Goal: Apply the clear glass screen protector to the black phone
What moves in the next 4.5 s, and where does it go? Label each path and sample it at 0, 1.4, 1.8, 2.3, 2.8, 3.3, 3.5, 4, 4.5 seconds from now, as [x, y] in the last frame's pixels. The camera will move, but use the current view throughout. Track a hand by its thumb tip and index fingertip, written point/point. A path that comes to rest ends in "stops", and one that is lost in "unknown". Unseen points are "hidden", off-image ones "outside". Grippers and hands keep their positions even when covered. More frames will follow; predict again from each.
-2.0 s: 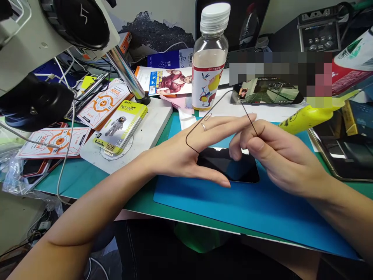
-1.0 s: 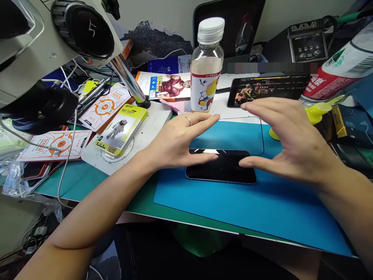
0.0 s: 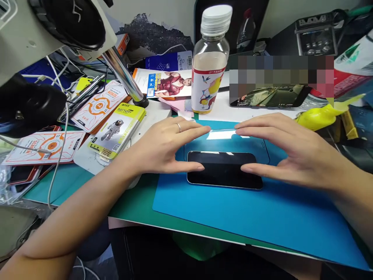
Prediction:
clear glass screen protector with black border: [226, 149] [225, 165] [226, 166] [226, 169] [224, 167] [220, 161] [219, 160] [220, 159] [220, 155]
left hand: [204, 171]/[209, 134] [191, 173]/[200, 145] [190, 172]/[201, 146] [191, 174]/[200, 147] [191, 175]/[199, 148] [186, 166]/[198, 141] [185, 164]/[197, 139] [187, 164]/[197, 138] [188, 160]/[199, 136]

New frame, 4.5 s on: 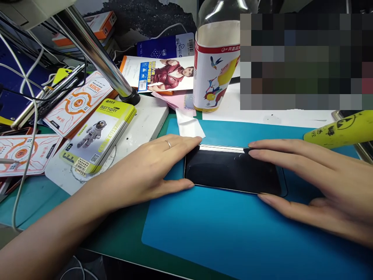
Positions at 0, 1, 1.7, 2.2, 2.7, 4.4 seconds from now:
left hand: [190, 176]/[205, 143] [190, 181]/[203, 147] [191, 186]/[201, 149] [191, 183]/[201, 151] [192, 182]/[202, 150] [192, 181]/[201, 142]

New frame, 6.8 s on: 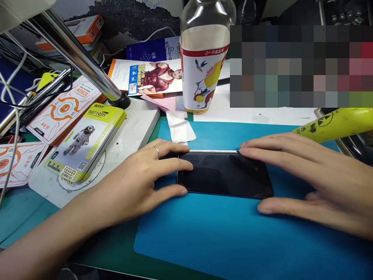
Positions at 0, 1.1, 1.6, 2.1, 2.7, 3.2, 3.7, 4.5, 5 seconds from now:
left hand: [184, 183]/[191, 169] [186, 184]/[191, 170] [186, 186]/[190, 168] [185, 186]/[190, 164] [183, 183]/[189, 152] [183, 182]/[189, 151] [183, 182]/[190, 152] [183, 182]/[189, 154] [185, 183]/[189, 169]
right hand: [261, 195]/[238, 153] [268, 193]/[245, 150] [271, 194]/[248, 149] [273, 195]/[249, 154] [271, 192]/[249, 155] [270, 192]/[247, 155] [270, 195]/[246, 156] stops

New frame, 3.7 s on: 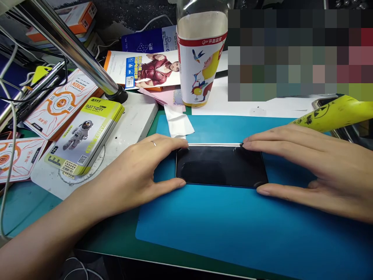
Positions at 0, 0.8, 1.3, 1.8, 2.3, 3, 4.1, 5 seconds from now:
clear glass screen protector with black border: [221, 165] [221, 165] [221, 165] [221, 165] [221, 165] [221, 164] [219, 172] [219, 172]
small white cleaning wipe: [179, 122] [179, 122] [179, 122] [179, 122] [179, 122] [179, 122] [186, 126] [203, 129]
left hand: [181, 174]/[188, 145] [182, 174]/[187, 146] [183, 175]/[187, 162] [183, 175]/[187, 162] [169, 155]/[177, 132] [183, 180]/[184, 144] [179, 133]/[182, 132] [191, 135]/[192, 140]

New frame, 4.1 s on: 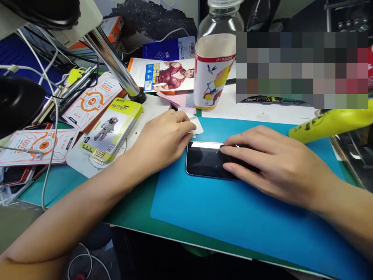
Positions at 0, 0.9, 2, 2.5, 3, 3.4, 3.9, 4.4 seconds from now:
small white cleaning wipe: [196, 126] [212, 129] [242, 146] [221, 147] [227, 150] [227, 155] [225, 156] [232, 138]
left hand: [190, 132]/[192, 131] [202, 133]/[201, 137] [209, 142]/[220, 142] [235, 186]/[223, 148] [205, 142]/[212, 145] [207, 151]/[213, 156] [206, 150]/[216, 160] [215, 180]/[216, 135]
right hand: [226, 161]/[220, 151] [228, 153]/[222, 142] [254, 130]/[244, 128] [224, 154]/[224, 157] [233, 153]/[235, 147] [243, 146]/[229, 154] [232, 148]/[226, 151] [241, 138]/[236, 141]

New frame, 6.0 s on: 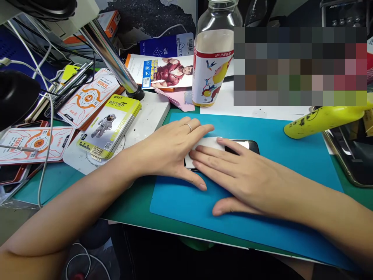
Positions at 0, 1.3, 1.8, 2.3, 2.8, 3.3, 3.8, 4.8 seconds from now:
small white cleaning wipe: [201, 149] [227, 142] [228, 141] [235, 138] [239, 137] [243, 140] [240, 139] [238, 140]
left hand: [209, 189]/[214, 133] [205, 177]/[204, 142] [204, 177]/[205, 142] [200, 170]/[202, 142] stops
right hand: [208, 208]/[193, 161] [240, 158]/[229, 155] [236, 159]/[225, 152] [243, 150]/[232, 152] [244, 142]/[240, 148] [258, 133]/[246, 151] [240, 140]/[242, 143] [236, 142]/[240, 145]

